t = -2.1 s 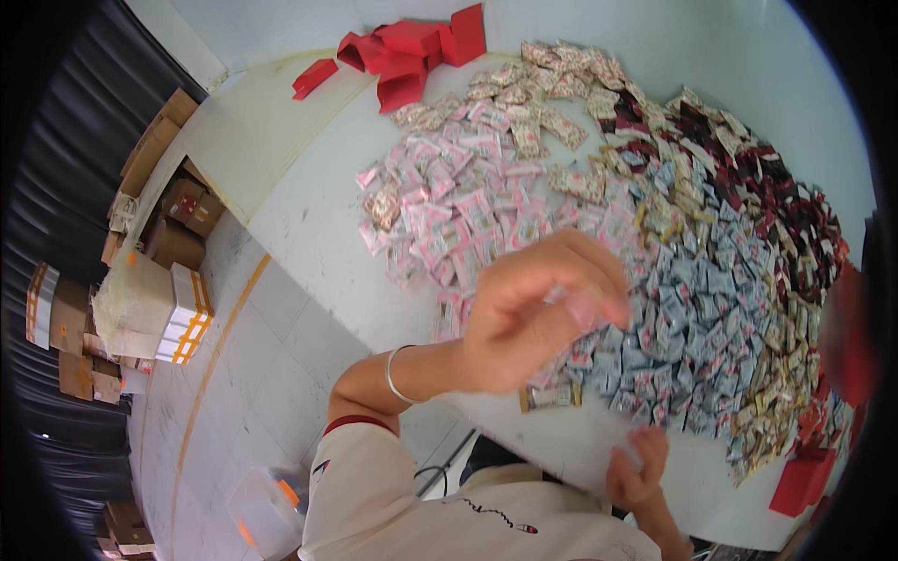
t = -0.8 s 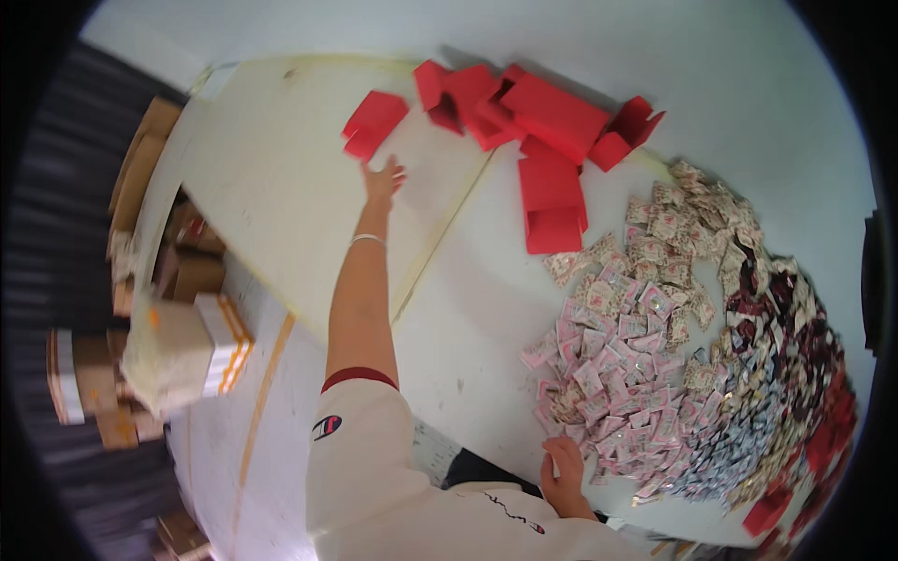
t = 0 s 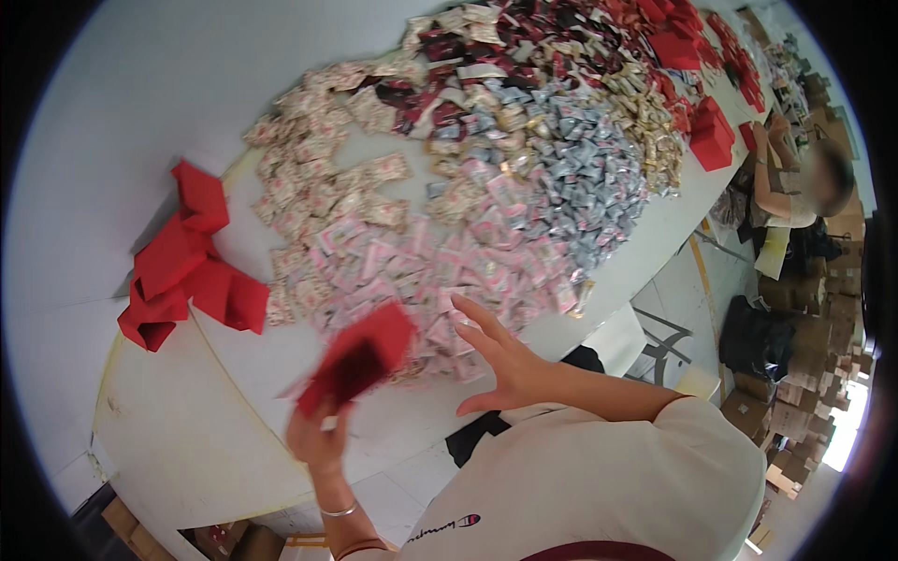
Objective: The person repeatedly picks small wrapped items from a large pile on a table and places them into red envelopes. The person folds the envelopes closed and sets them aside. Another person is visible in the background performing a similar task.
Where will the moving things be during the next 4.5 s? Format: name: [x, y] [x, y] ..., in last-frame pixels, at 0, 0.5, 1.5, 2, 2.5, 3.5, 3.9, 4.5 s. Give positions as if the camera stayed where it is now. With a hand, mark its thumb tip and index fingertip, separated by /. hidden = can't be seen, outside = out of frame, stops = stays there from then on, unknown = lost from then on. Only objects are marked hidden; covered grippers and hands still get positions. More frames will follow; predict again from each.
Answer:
red paper gift box: [358, 358] [646, 278] [615, 250] [564, 239] [565, 249] [623, 260] [639, 255] [696, 157]
handful of assorted wrapped candies: hidden hidden [569, 140] [372, 119] [396, 62] [600, 128] [524, 128] [689, 185]
left hand: [351, 405]/[327, 400] [633, 315]/[608, 284] [614, 287]/[590, 257] [587, 271]/[549, 255] [592, 270]/[552, 259] [626, 292]/[600, 271] [629, 291]/[606, 268] [682, 211]/[659, 178]
right hand: [463, 399]/[454, 325] [668, 255]/[645, 227] [545, 102]/[535, 99] [374, 132]/[367, 109] [371, 69]/[379, 62] [583, 134]/[578, 130] [517, 144]/[523, 135] [679, 200]/[686, 175]

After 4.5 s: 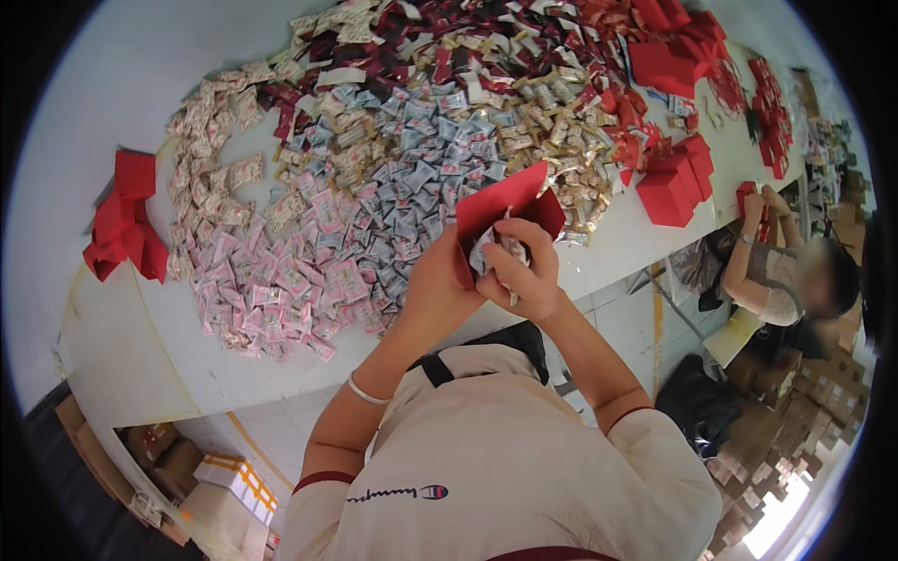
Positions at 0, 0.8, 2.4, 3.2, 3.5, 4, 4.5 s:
red paper gift box: [508, 217] [531, 279] [569, 243] [578, 252] [586, 271] [581, 270] [583, 261]
handful of red snack packets: hidden hidden [611, 26] [638, 175] [632, 134] [608, 187] hidden
left hand: [500, 278]/[477, 229] [507, 315]/[504, 280] [539, 306]/[537, 262] [539, 307]/[542, 266] [539, 318]/[547, 278] [536, 316]/[541, 276] [541, 311]/[541, 273]
right hand: [485, 266]/[483, 240] [548, 148]/[543, 130] [602, 23]/[602, 23] [636, 154]/[634, 157] [622, 125]/[621, 124] [603, 174]/[604, 180] [648, 106]/[650, 97]

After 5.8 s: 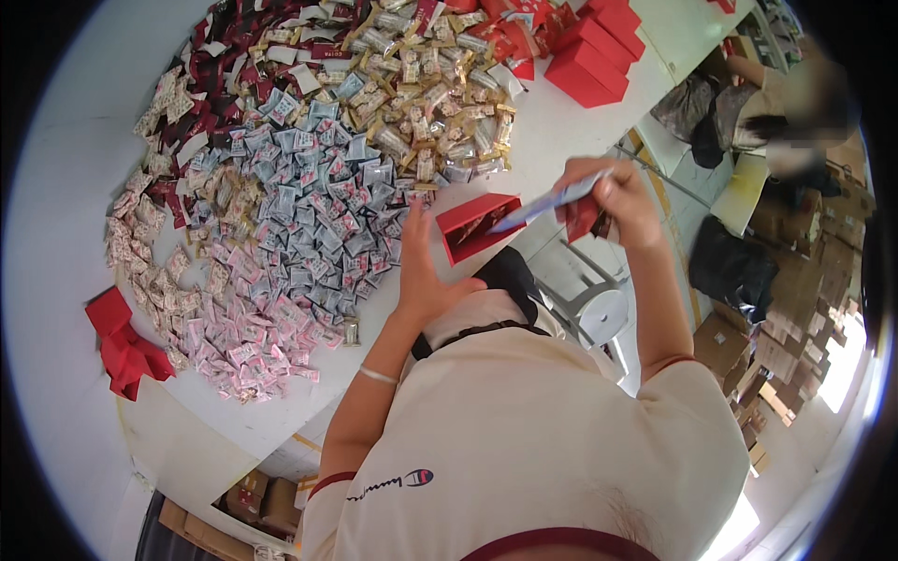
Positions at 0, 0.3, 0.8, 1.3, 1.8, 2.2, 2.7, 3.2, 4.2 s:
red paper gift box: [480, 226] [480, 226] [469, 198] [484, 211] [489, 197] [486, 191] [489, 200] [490, 202] [472, 190]
flat blue and white packet: [550, 202] [468, 240] [412, 250] [443, 251] [436, 241] [469, 232] [500, 242] [488, 223] [479, 199]
handful of red snack packets: [585, 217] [509, 242] [458, 233] [466, 219] [473, 207] [466, 205] [486, 207] [479, 204] [462, 195]
left hand: [484, 276]/[434, 211] [460, 252]/[446, 231] [415, 262]/[413, 250] [442, 262]/[433, 253] [439, 258]/[430, 249] [451, 247]/[450, 234] [480, 245]/[491, 215] [477, 237]/[445, 170] [457, 217]/[431, 181]
right hand: [603, 176]/[555, 186] [506, 245]/[502, 205] [447, 233]/[458, 214] [463, 252]/[460, 229] [481, 223]/[486, 214] [474, 234]/[475, 215] [528, 241]/[519, 221] [540, 228]/[533, 224] [516, 205]/[522, 180]

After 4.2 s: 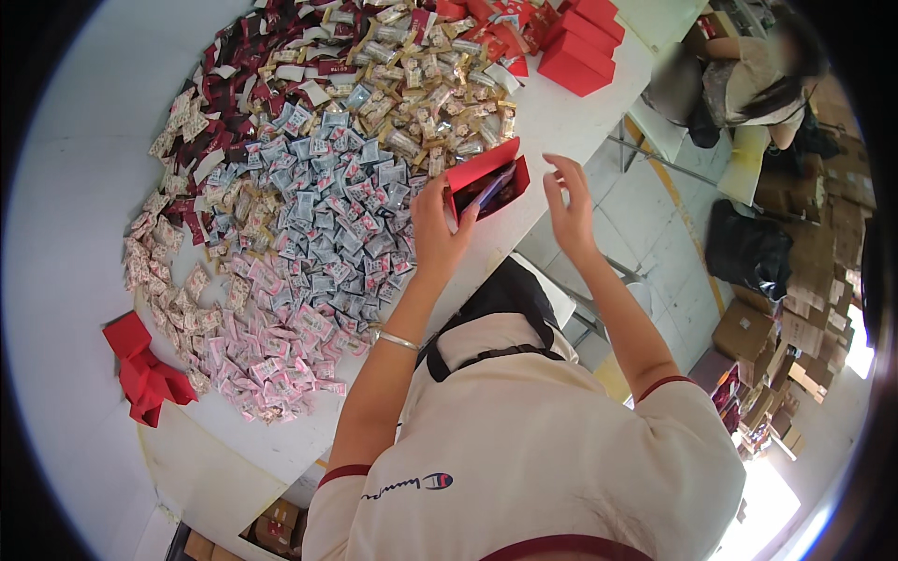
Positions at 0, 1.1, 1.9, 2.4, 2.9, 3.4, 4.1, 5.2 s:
red paper gift box: [485, 182] [492, 204] [493, 204] [490, 201] [495, 202] [499, 196] [552, 78] [552, 78]
red paper gift box: [126, 335] [126, 335] [126, 335] [126, 335] [126, 335] [126, 335] [126, 335] [204, 337]
flat blue and white packet: [492, 188] [490, 207] hidden hidden hidden hidden hidden hidden
left hand: [474, 208]/[445, 175] [472, 224]/[457, 204] [498, 227]/[475, 198] [490, 234]/[479, 202] [484, 238]/[483, 205] [484, 230]/[485, 200] [415, 252]/[401, 240] [183, 360]/[188, 356]
right hand: [529, 186]/[531, 164] [525, 160]/[506, 180] [518, 203]/[491, 193] [517, 208]/[491, 200] [523, 211]/[495, 210] [525, 201]/[499, 206] [588, 88]/[606, 57] [307, 329]/[287, 257]

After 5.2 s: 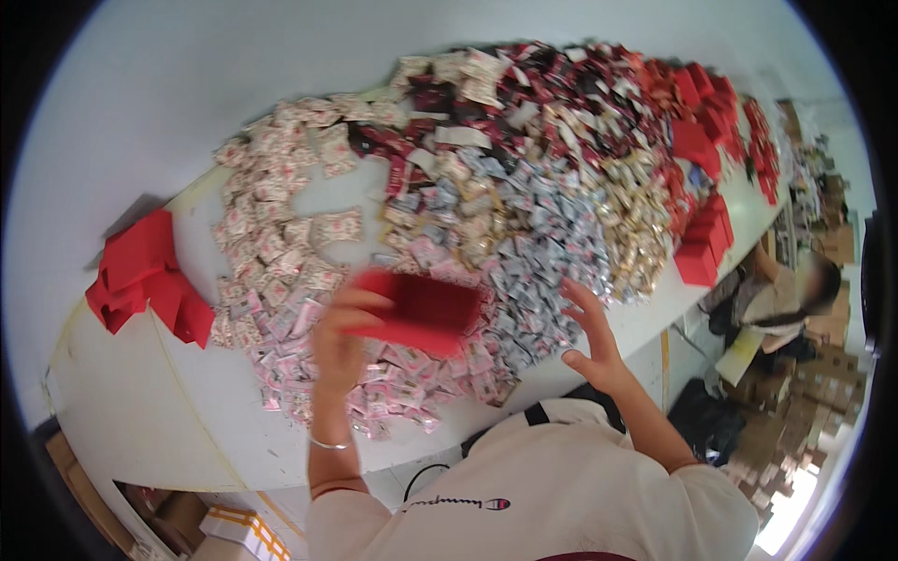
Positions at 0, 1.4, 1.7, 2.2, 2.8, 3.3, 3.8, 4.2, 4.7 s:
red paper gift box: [418, 311] [593, 363] [597, 368] [571, 375] [581, 374] [588, 370] [590, 356] [595, 323] [608, 343]
handful of assorted wrapped candies: hidden hidden [595, 163] [325, 132] [335, 278] [556, 239] [584, 244] [601, 354] hidden
left hand: [352, 320]/[360, 318] [585, 384]/[572, 362] [584, 379]/[576, 361] [588, 390]/[581, 369] [590, 388]/[581, 368] [576, 386]/[572, 365] [569, 372]/[565, 354] [577, 350]/[574, 328] [581, 356]/[589, 333]
right hand: [562, 363]/[569, 294] [592, 211]/[587, 193] [583, 172]/[591, 167] [330, 147]/[342, 112] [354, 298]/[341, 288] [536, 258]/[543, 249] [582, 256]/[573, 235] [597, 356]/[605, 342] [597, 368]/[603, 354]

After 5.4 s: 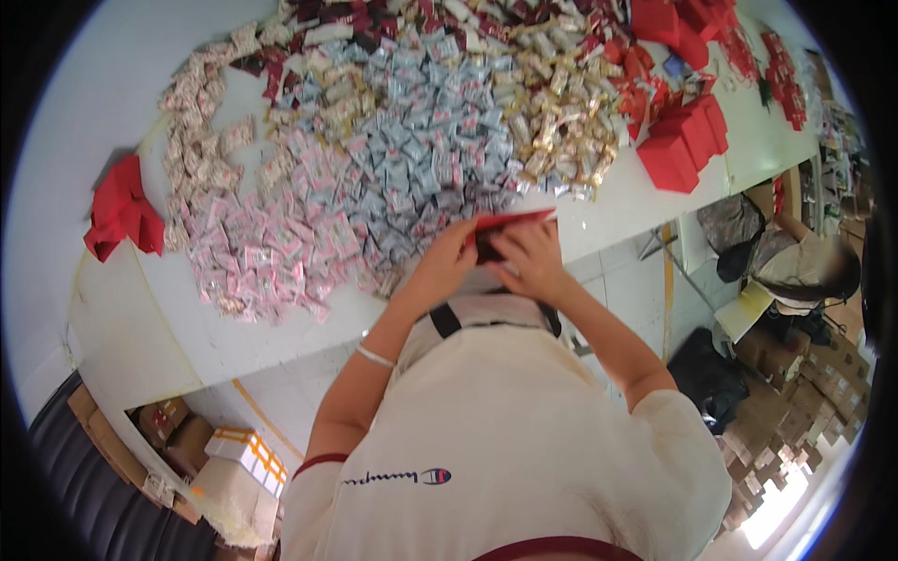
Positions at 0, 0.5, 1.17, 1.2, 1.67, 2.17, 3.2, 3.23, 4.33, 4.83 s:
red paper gift box: [512, 233] [520, 243] [525, 238] [525, 238] [569, 232] [581, 222] [590, 221] stops
flat blue and white packet: [675, 67] [675, 67] [675, 67] [675, 67] [675, 67] hidden hidden hidden [699, 174] [609, 249]
handful of red snack packets: hidden hidden hidden hidden [619, 23] outside hidden hidden [726, 198] [671, 241]
left hand: [472, 247]/[481, 220] [501, 261]/[494, 238] [497, 264]/[499, 243] [496, 264]/[499, 243] [532, 263]/[544, 240] [545, 261]/[557, 235] [549, 256]/[562, 231] [548, 256]/[561, 230] [575, 251]/[543, 185] [563, 254]/[572, 247]
right hand: [493, 268]/[500, 238] [483, 46]/[480, 28] [453, 47]/[468, 33] [453, 45]/[465, 32] [615, 17]/[612, 21] outside [658, 65]/[666, 71] [659, 66]/[665, 70] [715, 203]/[712, 211] [679, 222]/[670, 210]

